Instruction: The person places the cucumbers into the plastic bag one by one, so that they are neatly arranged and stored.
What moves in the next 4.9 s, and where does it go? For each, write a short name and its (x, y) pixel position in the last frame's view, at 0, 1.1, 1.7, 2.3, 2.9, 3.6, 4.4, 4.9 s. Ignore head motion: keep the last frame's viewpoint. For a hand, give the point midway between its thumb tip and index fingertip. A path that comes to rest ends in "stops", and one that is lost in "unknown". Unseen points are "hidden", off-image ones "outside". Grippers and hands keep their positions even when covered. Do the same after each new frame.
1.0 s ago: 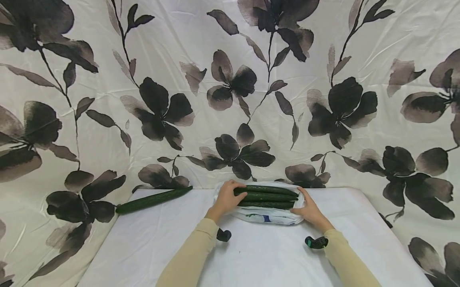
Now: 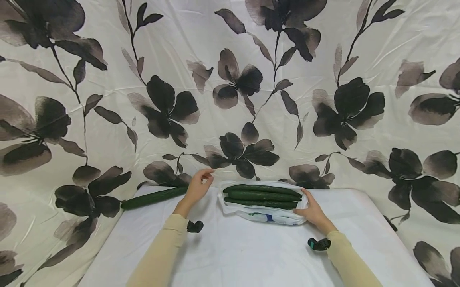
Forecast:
long dark green cucumber: (159, 196) (159, 196) (159, 196) (160, 199) (161, 203) (166, 201) (182, 193) (201, 188)
left hand: (207, 173) (151, 184) (150, 192) (153, 201) (158, 202) (160, 201) (175, 193) (195, 187)

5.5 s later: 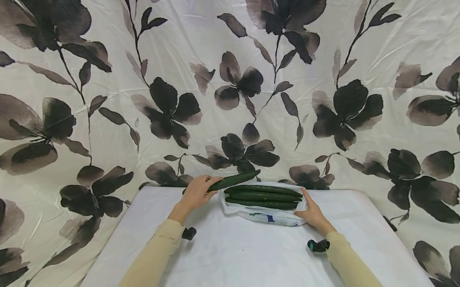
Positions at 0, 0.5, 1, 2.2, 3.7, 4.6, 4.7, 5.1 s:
long dark green cucumber: (224, 183) (242, 182) (254, 181) (263, 187) stops
left hand: (214, 184) (232, 182) (245, 182) (255, 186) (256, 187) (238, 184) (234, 185) (211, 190)

